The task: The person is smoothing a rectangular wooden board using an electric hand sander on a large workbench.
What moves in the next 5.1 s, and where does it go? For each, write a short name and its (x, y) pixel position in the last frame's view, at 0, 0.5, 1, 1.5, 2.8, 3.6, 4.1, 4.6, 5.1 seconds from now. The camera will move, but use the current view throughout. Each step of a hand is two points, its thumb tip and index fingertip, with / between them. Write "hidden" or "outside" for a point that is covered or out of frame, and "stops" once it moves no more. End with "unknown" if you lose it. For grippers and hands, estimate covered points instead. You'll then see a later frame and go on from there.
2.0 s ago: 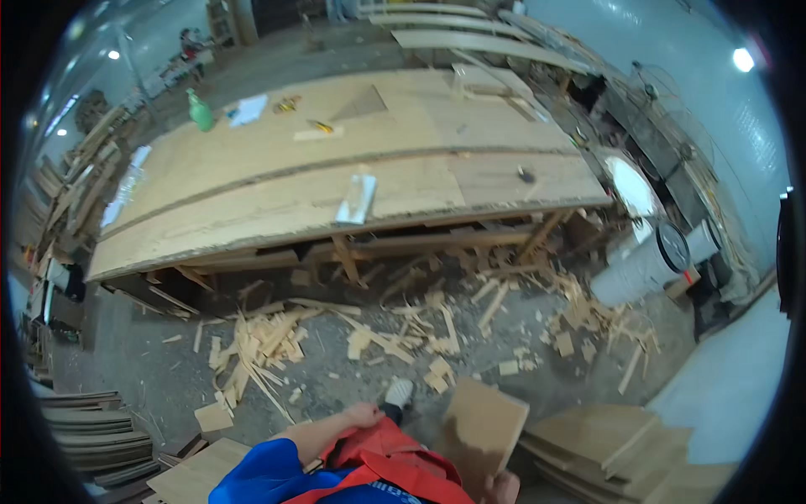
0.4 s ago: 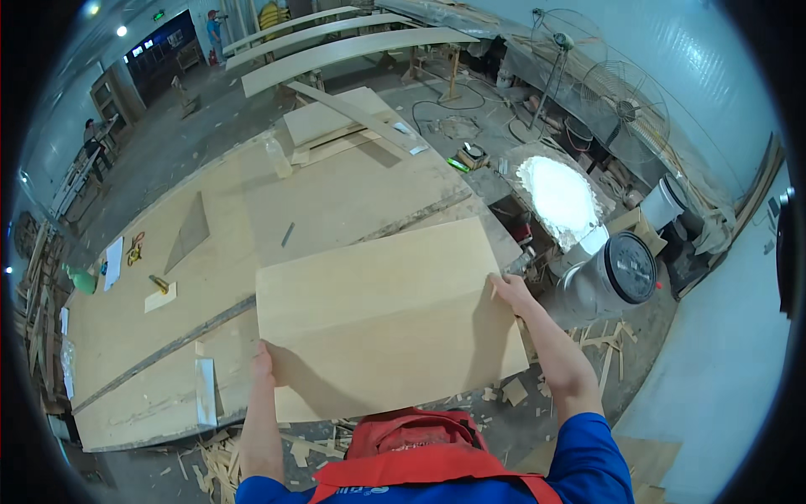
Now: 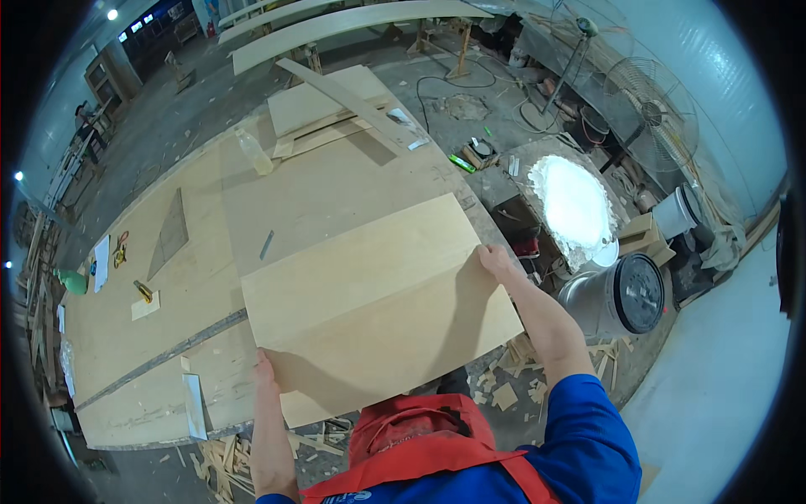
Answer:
rectangular light wooden board: (375, 309) (387, 307) (409, 293) (400, 294) (395, 297) (384, 296) (395, 296) (396, 299) (389, 310)
red and white electric iron: (529, 270) (537, 251) (534, 269) (532, 241) (526, 283) (475, 224) (477, 199) (533, 301) (439, 356)
left hand: (258, 347)/(265, 358) (276, 351)/(260, 363) (396, 303)/(366, 292) (394, 301)/(363, 293) (352, 324)/(331, 304) (352, 328)/(331, 305) (350, 330)/(330, 305) (349, 324)/(330, 303) (334, 327)/(314, 307)
right hand: (480, 247)/(481, 253) (538, 240)/(535, 241) (527, 278)/(532, 271) (529, 245)/(532, 254) (531, 259)/(525, 281) (472, 201)/(479, 225) (480, 173)/(480, 196) (544, 273)/(543, 296) (455, 346)/(462, 357)

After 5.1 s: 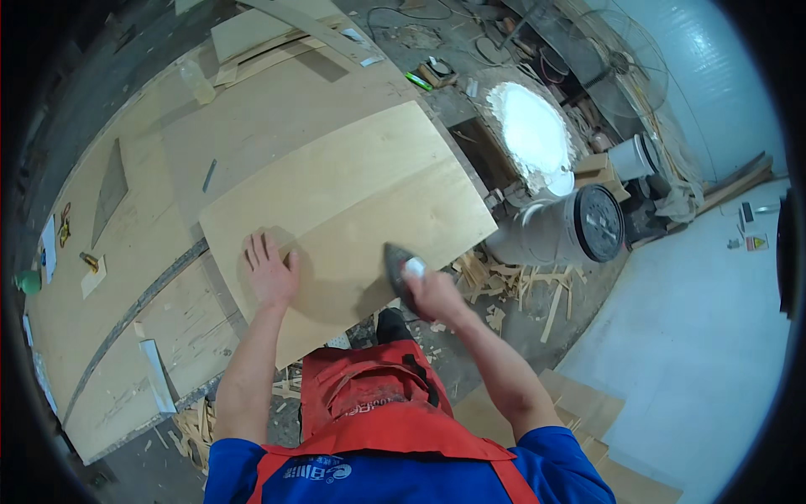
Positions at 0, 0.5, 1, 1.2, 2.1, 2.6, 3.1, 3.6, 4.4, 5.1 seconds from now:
rectangular light wooden board: (346, 229) (344, 217) (329, 223) (327, 221) (317, 218) (321, 224) (325, 230) (306, 234) (318, 218) (338, 203)
red and white electric iron: (404, 276) (364, 218) (416, 121) (383, 119) (338, 130) (363, 123) (221, 200) (257, 163) (325, 125) (417, 89)
left hand: (288, 254)/(264, 233) (270, 266)/(246, 249) (270, 276)/(245, 258) (275, 271)/(250, 253) (270, 272)/(244, 256) unknown
right hand: (421, 263)/(428, 276) (365, 193)/(380, 218) (418, 85)/(419, 111) (380, 84)/(385, 110) (317, 109)/(328, 121) (345, 102)/(365, 115) (200, 196)/(218, 188) (225, 156)/(245, 148) (293, 115)/(316, 109) (387, 80)/(410, 76)

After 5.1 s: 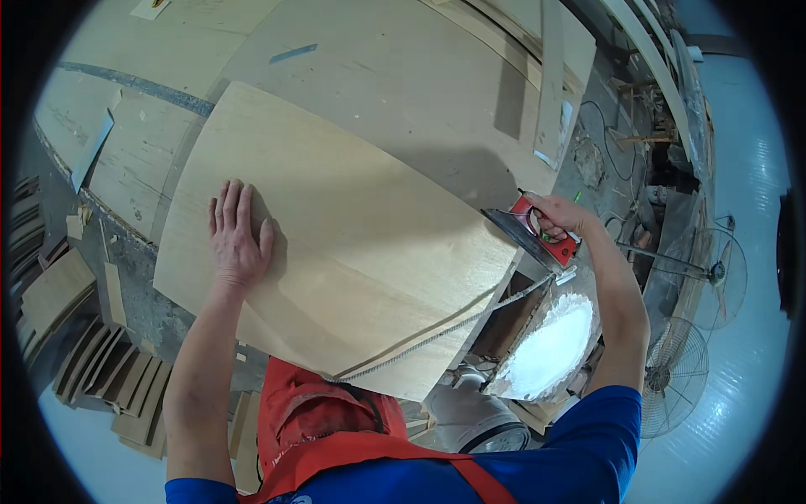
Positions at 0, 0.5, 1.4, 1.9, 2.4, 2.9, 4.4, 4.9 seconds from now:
rectangular light wooden board: (334, 246) (291, 236) (271, 228) (271, 228) (271, 228) (271, 228) (309, 268) (347, 272)
red and white electric iron: (534, 233) (379, 129) (210, 120) (202, 129) (191, 187) (188, 245) (293, 343) (383, 378)
left hand: (263, 222)/(245, 184) (270, 224)/(249, 187) (138, 181)/(137, 194) (143, 184)/(141, 198) (139, 183)/(138, 192) (130, 180)/(128, 190) (251, 217)/(270, 188) (245, 214)/(265, 186)
right hand: (527, 191)/(546, 215) (374, 82)/(393, 109) (210, 89)/(228, 104) (199, 99)/(226, 115) (187, 166)/(211, 187) (179, 228)/(202, 238) (298, 354)/(305, 356) (405, 391)/(395, 384)

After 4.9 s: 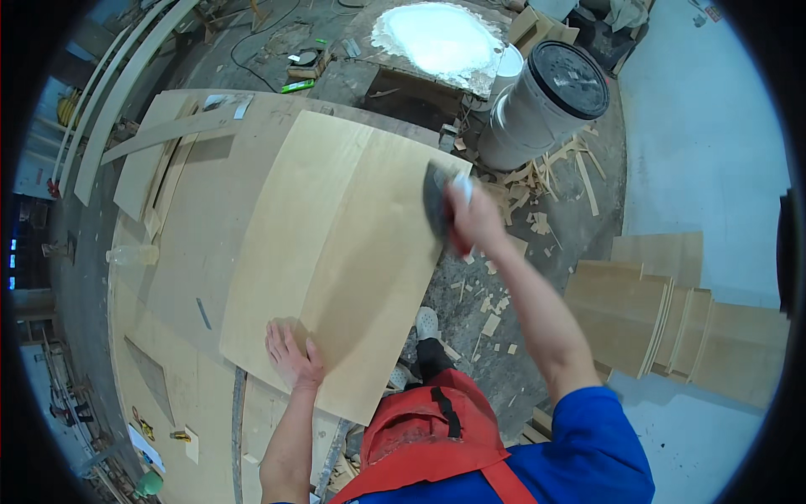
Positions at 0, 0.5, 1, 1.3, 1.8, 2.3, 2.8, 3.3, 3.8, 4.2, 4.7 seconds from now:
rectangular light wooden board: (338, 252) (341, 257) (324, 293) (325, 301) (326, 290) (338, 270) (337, 263) (322, 283) stops
red and white electric iron: (448, 209) (491, 178) (430, 359) (399, 419) (407, 368) (478, 176) (434, 146) (377, 158) (298, 344) (314, 371) (333, 409)
left hand: (310, 339)/(285, 322) (315, 340)/(289, 322) (321, 329)/(293, 312) (323, 329)/(295, 313) (320, 329)/(292, 313) (312, 337)/(289, 320) (314, 340)/(291, 322) (320, 339)/(293, 323) (291, 404)/(278, 403) (317, 430)/(317, 431) (315, 427)/(317, 428)
right hand: (458, 186)/(460, 196) (523, 150)/(512, 171) (464, 338)/(447, 356) (433, 405)/(415, 420) (417, 359)/(424, 367) (473, 152)/(482, 176) (413, 123)/(426, 146) (359, 127)/(389, 152) (276, 341)/(299, 329) (297, 371)/(321, 356) (339, 419)/(344, 397)

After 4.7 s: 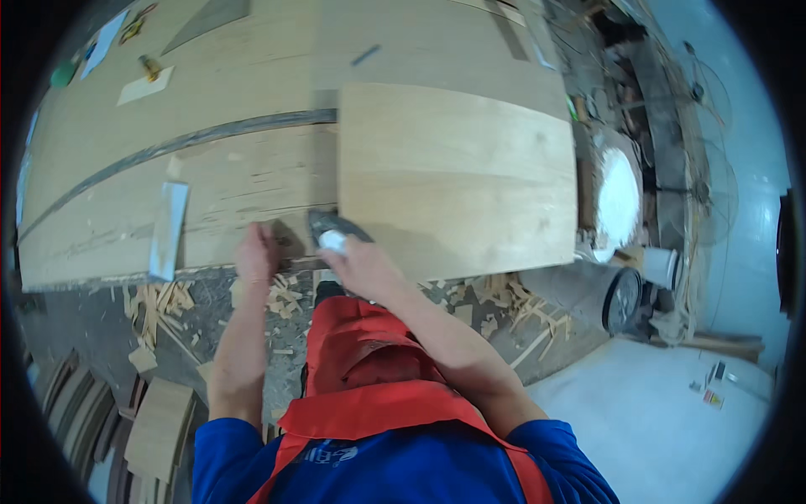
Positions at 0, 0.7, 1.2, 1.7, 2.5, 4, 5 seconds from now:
red and white electric iron: (338, 241) (563, 259) (354, 265) (400, 168) (331, 113) (422, 106) (568, 172)
left hand: (265, 226)/(261, 229) (253, 222)/(248, 228) (267, 219)/(262, 223) (271, 224)/(267, 229) (266, 231)/(263, 237) (338, 199)/(333, 210) (331, 196)/(323, 205)
right hand: (337, 254)/(355, 245) (583, 244)/(573, 261) (356, 255)/(371, 261) (403, 140)/(408, 164) (318, 86)/(331, 97) (418, 81)/(426, 102) (583, 150)/(571, 169)

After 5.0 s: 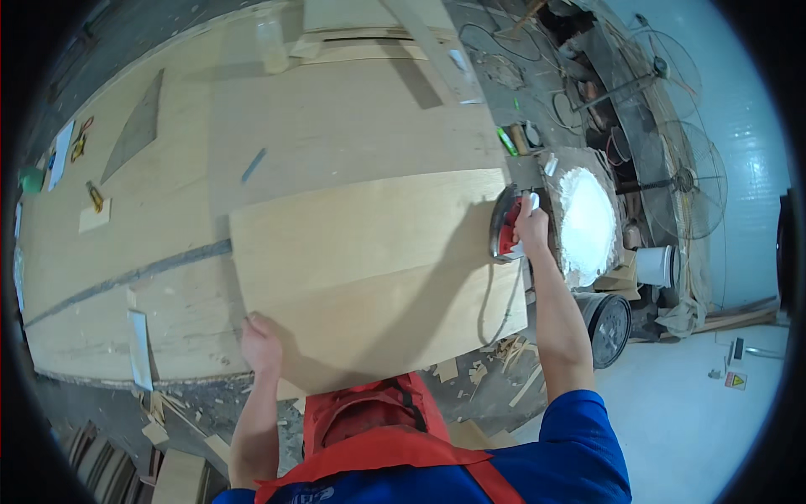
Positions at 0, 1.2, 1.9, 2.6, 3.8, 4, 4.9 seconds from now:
red and white electric iron: (510, 224) (532, 240) (239, 322) (535, 276) (524, 308) (525, 318) (351, 377)
left hand: (255, 315)/(255, 319) (261, 346)/(259, 344) (205, 348)/(211, 352) (188, 344)/(190, 348) (188, 339)/(189, 343) (189, 343)/(191, 348) (218, 314)/(218, 307)
right hand: (524, 194)/(514, 220) (546, 216)/(534, 240) (227, 321)/(248, 319) (546, 249)/(533, 275) (545, 290)/(530, 308) (541, 297)/(529, 318) (346, 389)/(364, 384)

